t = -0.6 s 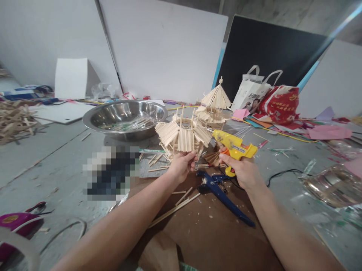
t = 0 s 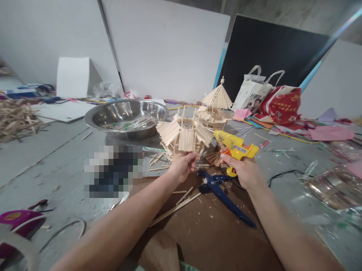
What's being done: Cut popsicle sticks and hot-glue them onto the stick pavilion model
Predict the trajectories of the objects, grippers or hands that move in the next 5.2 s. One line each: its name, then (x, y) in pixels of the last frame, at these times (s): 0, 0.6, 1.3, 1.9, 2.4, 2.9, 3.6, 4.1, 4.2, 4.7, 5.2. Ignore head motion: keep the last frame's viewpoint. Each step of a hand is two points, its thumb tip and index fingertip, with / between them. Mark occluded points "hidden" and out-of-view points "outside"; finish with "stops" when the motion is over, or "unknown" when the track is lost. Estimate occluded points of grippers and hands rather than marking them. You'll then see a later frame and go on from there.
yellow hot glue gun: (234, 147) (234, 147) (261, 138) (251, 151) (246, 150) (253, 147) (256, 161) (251, 152) (250, 153) (252, 153) (252, 153)
short wooden stick: (200, 151) (200, 151) (201, 150) (206, 153) (203, 154) (203, 155) (203, 155) (204, 157) (204, 157) (209, 168) (207, 166)
brown folded paper fan: (213, 157) (213, 157) (213, 157) (213, 157) (213, 157) (237, 150) (241, 166) (240, 155) (240, 155) (243, 155) (243, 155)
left hand: (198, 153)/(197, 155) (198, 153)/(196, 156) (205, 160)/(202, 164) (209, 164)/(204, 169) (205, 165)/(201, 170) (204, 166)/(200, 170) (203, 166)/(200, 170) (204, 168)/(200, 172) (204, 168)/(201, 173) (208, 176)/(207, 179) (206, 170)/(206, 176)
right hand: (222, 155)/(224, 151) (221, 155)/(224, 151) (247, 143)/(247, 145) (242, 151)/(242, 152) (238, 151)/(239, 152) (248, 150)/(251, 152) (251, 165)/(254, 167) (246, 154)/(252, 158) (248, 153)/(256, 157) (212, 162)/(210, 163) (215, 181)/(219, 176)

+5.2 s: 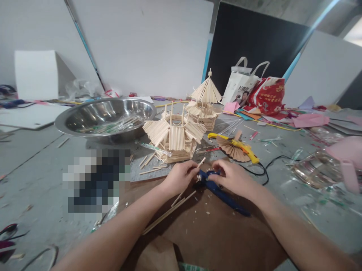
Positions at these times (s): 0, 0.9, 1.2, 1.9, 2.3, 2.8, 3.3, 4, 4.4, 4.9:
blue cutting pliers: (214, 184) (231, 142) (218, 152) (223, 161) (215, 167) (216, 168) (215, 168) (215, 168) (215, 164) (214, 164)
short wooden stick: (200, 164) (192, 153) (196, 156) (199, 159) (203, 169) (203, 170) (204, 171) (204, 170) (207, 168) (191, 151)
left hand: (200, 169)/(200, 174) (192, 161)/(192, 164) (198, 163)/(197, 169) (198, 168)/(198, 172) (202, 173)/(203, 178) (203, 174)/(203, 180) (204, 175)/(203, 181) (205, 175)/(202, 181) (206, 175)/(206, 179) (196, 159)/(193, 158)
right hand: (209, 179)/(213, 173) (232, 161)/(227, 155) (221, 171)/(217, 161) (220, 177)/(218, 161) (219, 180)/(216, 161) (219, 180)/(215, 162) (219, 181)/(215, 162) (218, 180)/(214, 166) (217, 175)/(216, 167) (219, 175)/(217, 160)

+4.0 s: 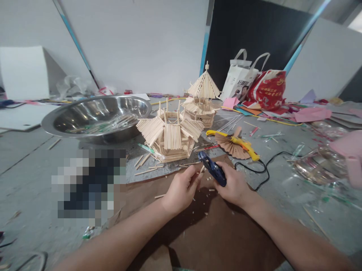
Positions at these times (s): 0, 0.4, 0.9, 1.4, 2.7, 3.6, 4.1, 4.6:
blue cutting pliers: (213, 168) (213, 163) (212, 163) (207, 169) (205, 174) (207, 175) (213, 179) (213, 179)
short wooden stick: (201, 170) (204, 168) (187, 150) (189, 148) stops
left hand: (202, 175)/(200, 182) (203, 175)/(203, 180) (192, 159)/(190, 158) (187, 150)/(186, 155) (186, 148)/(183, 154) (187, 148)/(183, 154) (188, 149)/(184, 154) (188, 151)/(184, 157)
right hand: (216, 180)/(213, 166) (216, 175)/(214, 166) (218, 174)/(215, 159) (217, 179)/(211, 164) (209, 185)/(211, 165) (209, 185)/(210, 165) (243, 147)/(246, 149) (245, 148)/(248, 149)

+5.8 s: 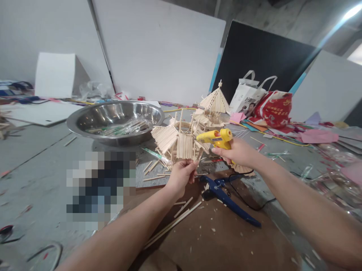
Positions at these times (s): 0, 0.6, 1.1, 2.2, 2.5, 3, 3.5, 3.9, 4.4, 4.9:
yellow hot glue gun: (218, 139) (218, 139) (218, 139) (219, 149) (219, 149) (225, 145) (224, 143) (223, 145) (219, 143) (219, 143)
right hand: (213, 151)/(223, 158) (212, 152)/(221, 156) (212, 152)/(224, 159) (214, 162)/(220, 164) (214, 162)/(221, 164) (219, 159)/(230, 165) (217, 156)/(229, 163) (217, 157)/(227, 164) (214, 156)/(223, 161) (214, 155)/(222, 161)

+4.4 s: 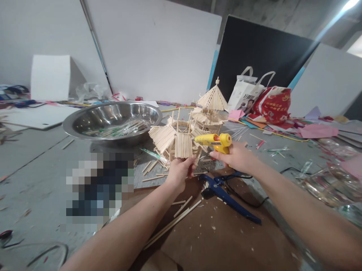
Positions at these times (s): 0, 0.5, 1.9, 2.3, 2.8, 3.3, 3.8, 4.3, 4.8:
yellow hot glue gun: (217, 142) (216, 141) (254, 140) (255, 140) (255, 141) (254, 141) (254, 141) (253, 141) (250, 142)
short wooden stick: hidden hidden hidden hidden hidden hidden hidden (175, 176) (201, 157)
left hand: (197, 157)/(193, 164) (197, 159)/(193, 166) (168, 182)/(170, 186) (173, 200)/(173, 202) (174, 190)/(174, 193) (147, 172)/(147, 171) (149, 175)/(149, 175) (174, 186)/(175, 185) (204, 166)/(202, 174)
right hand: (212, 154)/(221, 160) (212, 154)/(220, 159) (241, 149)/(241, 151) (243, 150)/(244, 154) (243, 151)/(243, 152) (242, 151)/(243, 150) (242, 152)/(242, 151) (241, 152)/(240, 150) (240, 152)/(238, 152)

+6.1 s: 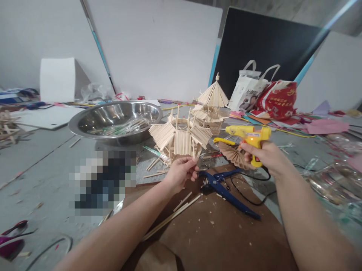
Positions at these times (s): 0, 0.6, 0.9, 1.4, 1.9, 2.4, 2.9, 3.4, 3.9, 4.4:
yellow hot glue gun: (251, 137) (250, 150) (252, 148) (252, 148) (252, 149) (249, 154) (254, 160) stops
blue cutting pliers: (221, 187) (221, 187) (221, 187) (221, 187) (221, 187) (221, 187) (221, 187) (221, 187) (221, 180) (237, 162)
short wooden stick: (193, 151) (186, 150) (180, 148) (173, 146) (173, 149) (191, 158) (209, 180) (206, 191) (197, 188) (181, 181)
left hand: (199, 160)/(197, 164) (192, 160)/(191, 167) (180, 160)/(178, 167) (173, 157)/(170, 169) (176, 159)/(174, 168) (188, 177)/(178, 188) (205, 193)/(203, 202) (204, 199)/(203, 205) (195, 196)/(195, 198) (184, 189)/(186, 188)
right hand: (240, 145)/(241, 147) (244, 154)/(248, 158) (246, 152)/(249, 156) (247, 151)/(248, 154) (245, 152)/(249, 158) (242, 154)/(247, 161) (213, 168)/(209, 166) (214, 191)/(215, 180) (226, 189)/(230, 188) (233, 181)/(228, 168)

